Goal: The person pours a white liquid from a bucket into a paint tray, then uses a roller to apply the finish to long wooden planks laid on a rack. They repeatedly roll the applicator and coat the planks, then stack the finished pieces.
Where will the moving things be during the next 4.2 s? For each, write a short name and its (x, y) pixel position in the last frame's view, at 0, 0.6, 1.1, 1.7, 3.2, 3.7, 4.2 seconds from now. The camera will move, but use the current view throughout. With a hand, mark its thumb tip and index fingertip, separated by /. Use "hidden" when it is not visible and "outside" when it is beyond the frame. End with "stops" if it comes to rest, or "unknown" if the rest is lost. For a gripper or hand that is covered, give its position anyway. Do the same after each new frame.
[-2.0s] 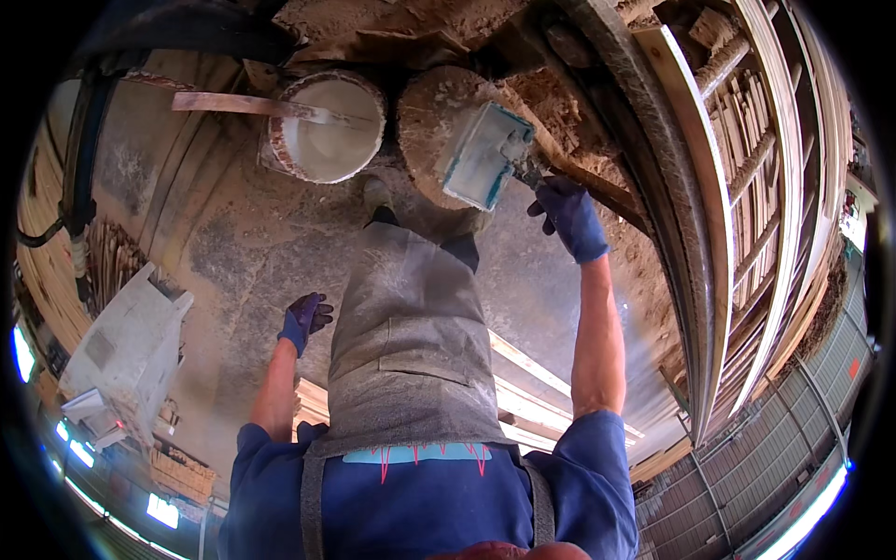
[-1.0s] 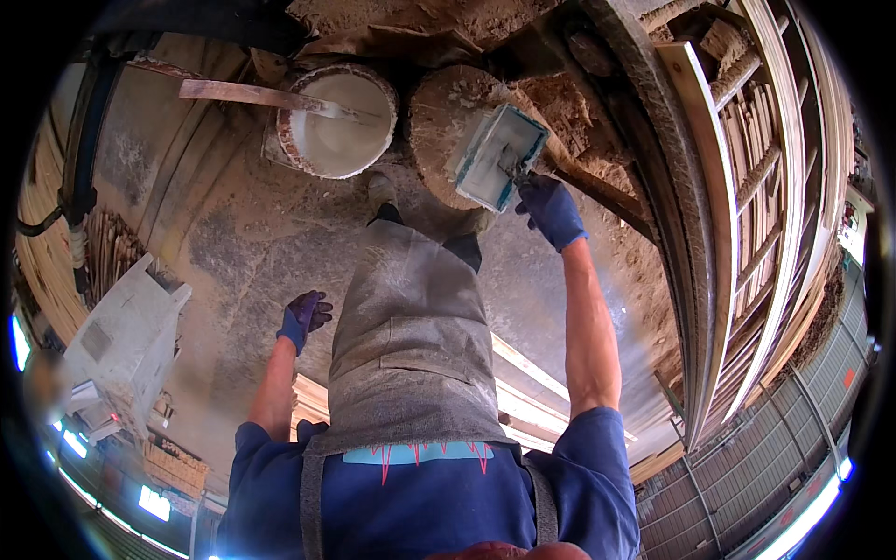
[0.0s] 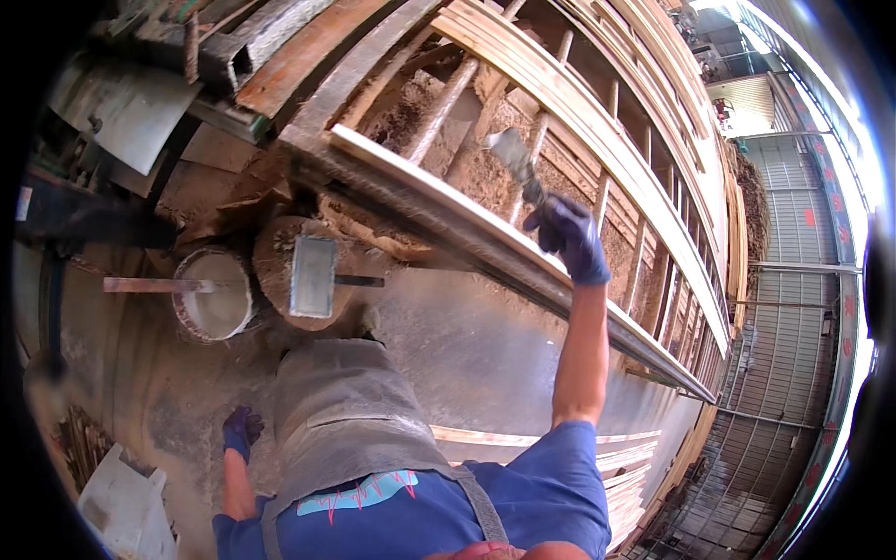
metal putty scraper: (519, 165) (548, 166) (547, 144) (326, 332) (284, 278) stops
crusty glue bucket: (216, 293) (216, 293) (216, 293) (216, 293) (216, 293) (224, 306) (178, 317)
wooden stirring stick: (160, 286) (160, 286) (160, 286) (160, 286) (198, 370) (219, 354) (190, 359)
left hand: (243, 405)/(251, 408) (284, 435)/(291, 436) (278, 448)/(287, 447) (197, 410)/(207, 413) (174, 311)/(162, 288) (199, 301)/(193, 289) (165, 325)/(144, 319)
right hand: (555, 203)/(536, 199) (563, 173)/(562, 186) (573, 171)/(557, 170) (344, 346)/(339, 334) (210, 366)/(213, 372) (250, 391)/(257, 387) (210, 377)/(216, 377)

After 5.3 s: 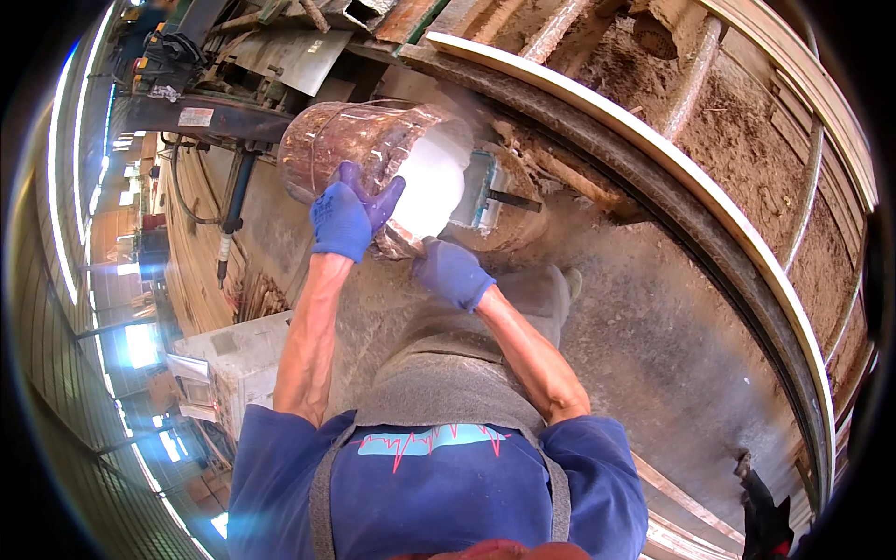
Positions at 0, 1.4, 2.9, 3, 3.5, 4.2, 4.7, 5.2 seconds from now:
crusty glue bucket: (378, 175) (364, 176) (381, 181) (385, 182) (387, 175) (367, 169) (348, 187) (362, 192)
wooden stirring stick: (405, 238) (405, 239) (490, 281) (501, 305) (498, 273) (484, 325) (469, 268) (432, 246)
left hand: (400, 185)/(355, 172) (373, 175)/(332, 169) (342, 162)/(336, 167) (346, 162)/(339, 168) (343, 159)/(335, 162) (320, 167)/(318, 172) (313, 193)/(304, 192) (327, 196)/(328, 203)
right hand: (420, 260)/(426, 255) (417, 253)/(425, 254) (476, 318)/(486, 292) (496, 351)/(511, 323) (471, 296)/(484, 298) (460, 359)/(466, 366) (425, 272)/(430, 281) (386, 259)/(391, 266)

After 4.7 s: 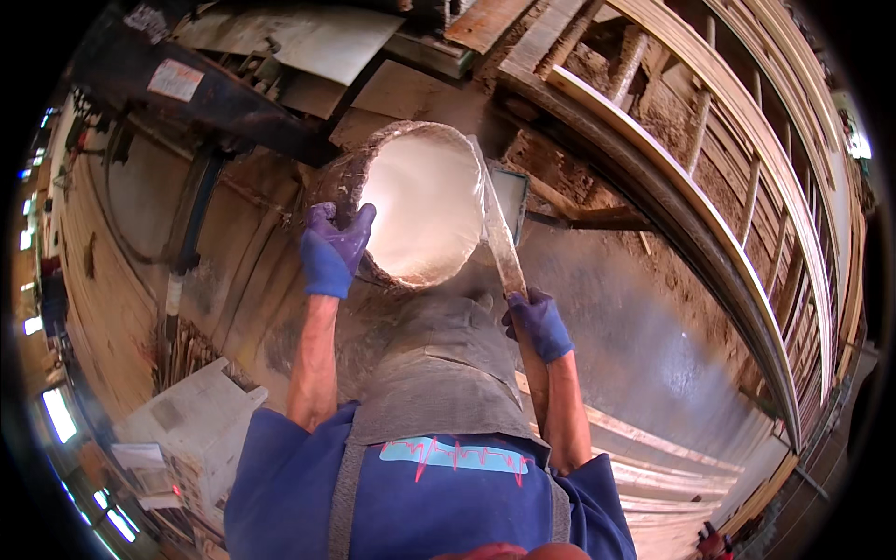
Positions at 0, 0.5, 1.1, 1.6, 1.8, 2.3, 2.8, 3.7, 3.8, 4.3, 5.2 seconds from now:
metal putty scraper: hidden hidden (454, 196) (454, 196) (457, 198) (398, 262) (389, 250) hidden hidden hidden hidden
crusty glue bucket: (406, 204) (376, 210) (386, 226) (381, 215) stops
wooden stirring stick: (514, 284) (456, 265) (404, 321) (314, 197) stops
left hand: (370, 211)/(333, 208) (338, 214)/(330, 223) (359, 222)/(354, 216) (340, 225)/(341, 222) (317, 272)/(320, 274) (291, 308)/(294, 314) (314, 287)/(319, 291) (294, 280)/(293, 284) (304, 276)/(302, 278) (350, 399)/(348, 388) (373, 523)/(367, 516)
right hand: (514, 295)/(510, 303) (454, 286)/(451, 293) (398, 313)/(399, 321) (459, 219)/(471, 220) (461, 217)/(471, 219) (403, 287)/(407, 285) (401, 285)/(406, 283) (374, 395)/(374, 394) (358, 450)/(357, 445) (303, 485)/(304, 479) (356, 510)/(356, 502)

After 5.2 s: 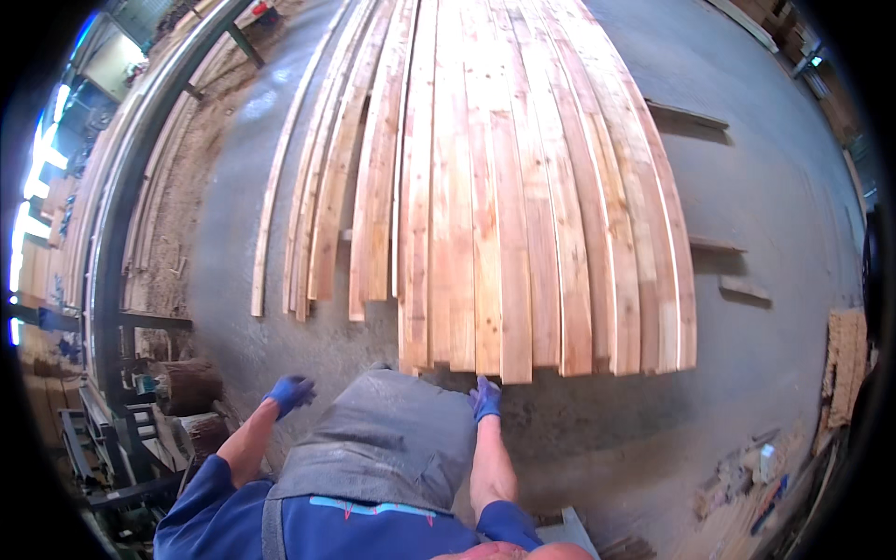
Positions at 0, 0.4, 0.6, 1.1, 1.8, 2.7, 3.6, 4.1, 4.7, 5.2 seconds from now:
bundle of long wooden planks: (507, 196) (507, 196) (517, 191) (516, 241) (500, 249) (319, 143) (198, 163) (170, 181) (129, 187) (102, 226)
left hand: (312, 381)/(314, 392) (310, 360)/(309, 368) (327, 298)/(331, 308) (490, 361)/(477, 353) (504, 390)/(502, 390) (277, 294)/(297, 295) (187, 252)/(205, 259) (151, 310)/(160, 314) (116, 273)/(123, 281) (97, 295)/(103, 297)
right hand: (480, 375)/(481, 377) (506, 369)/(501, 374) (501, 392)/(493, 390) (541, 408)/(540, 406) (524, 387)/(514, 391) (322, 292)/(318, 300) (185, 279)/(188, 288) (185, 211)/(185, 225) (133, 250)/(133, 245) (99, 263)/(101, 266)

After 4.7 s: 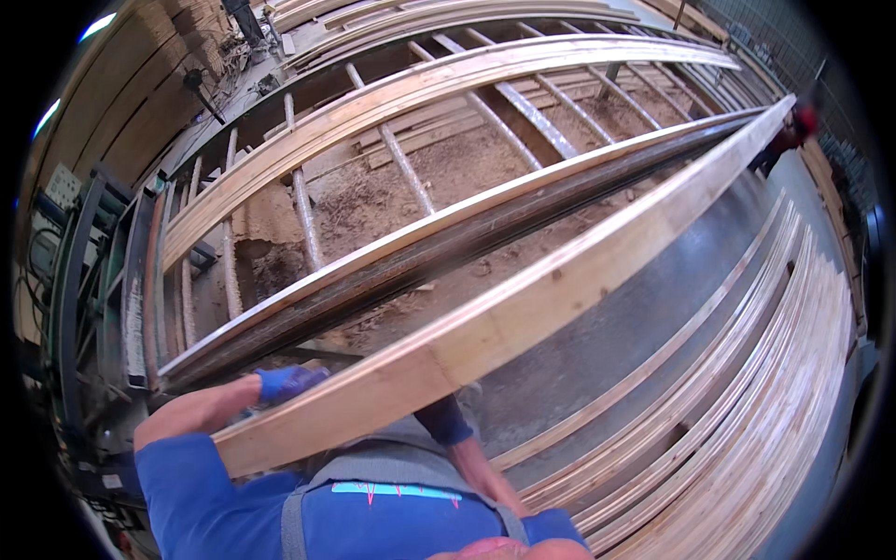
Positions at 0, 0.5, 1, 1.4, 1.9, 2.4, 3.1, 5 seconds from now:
bundle of long wooden planks: (539, 301) (390, 211) (289, 268) (274, 255) (290, 277) (256, 307) (340, 301) (233, 307)
left hand: (324, 378)/(325, 386) (232, 267)/(245, 272) (272, 277)/(271, 286) (237, 240)/(236, 244) (238, 345)/(231, 341) (158, 405)/(152, 401) (174, 393)/(176, 385) (437, 559)/(443, 551)
right hand: (404, 392)/(410, 366) (291, 286)/(291, 285) (301, 245)/(299, 222) (300, 190)/(316, 192) (314, 225)/(334, 224) (272, 244)/(291, 241) (267, 284)/(286, 292) (278, 432)/(279, 431)

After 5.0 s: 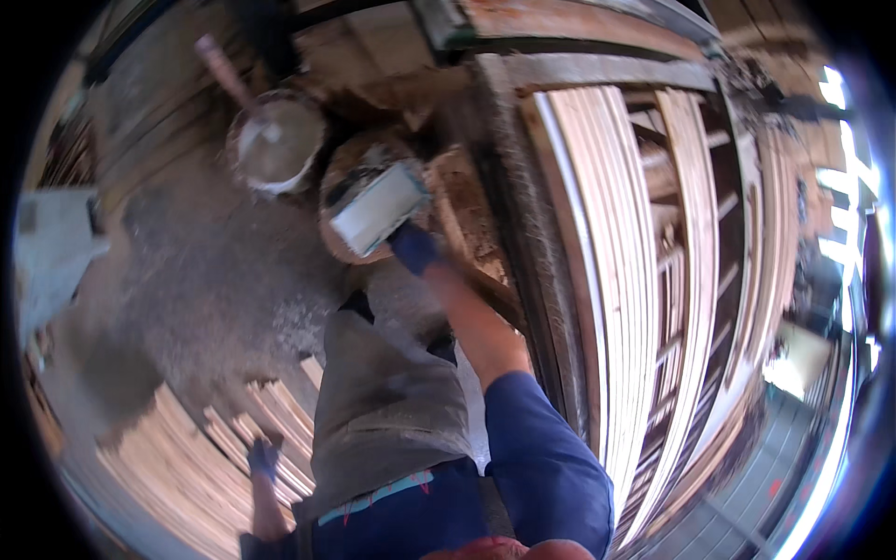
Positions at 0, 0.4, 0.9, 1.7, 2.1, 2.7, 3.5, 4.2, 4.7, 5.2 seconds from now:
teal glue roller tray with handle: (378, 209) (403, 232) (655, 480) (679, 110) (698, 188) (650, 446) (622, 155) (653, 475) (639, 507) (621, 546)
left hand: (263, 432)/(273, 432) (284, 399)/(295, 401) (366, 387)/(368, 390) (341, 368)/(350, 369) (337, 365)/(344, 367) (379, 395)/(380, 398) (372, 361)/(378, 357) (605, 525)/(619, 507) (592, 555)/(594, 544) (568, 558)/(569, 555)
right hand: (392, 229)/(389, 221) (410, 271)/(407, 263) (637, 479)/(635, 474) (662, 145)/(665, 164) (670, 216)/(662, 222) (640, 451)/(635, 456) (655, 151)/(639, 141) (643, 467)/(641, 458) (632, 501)/(630, 493) (619, 539)/(619, 534)

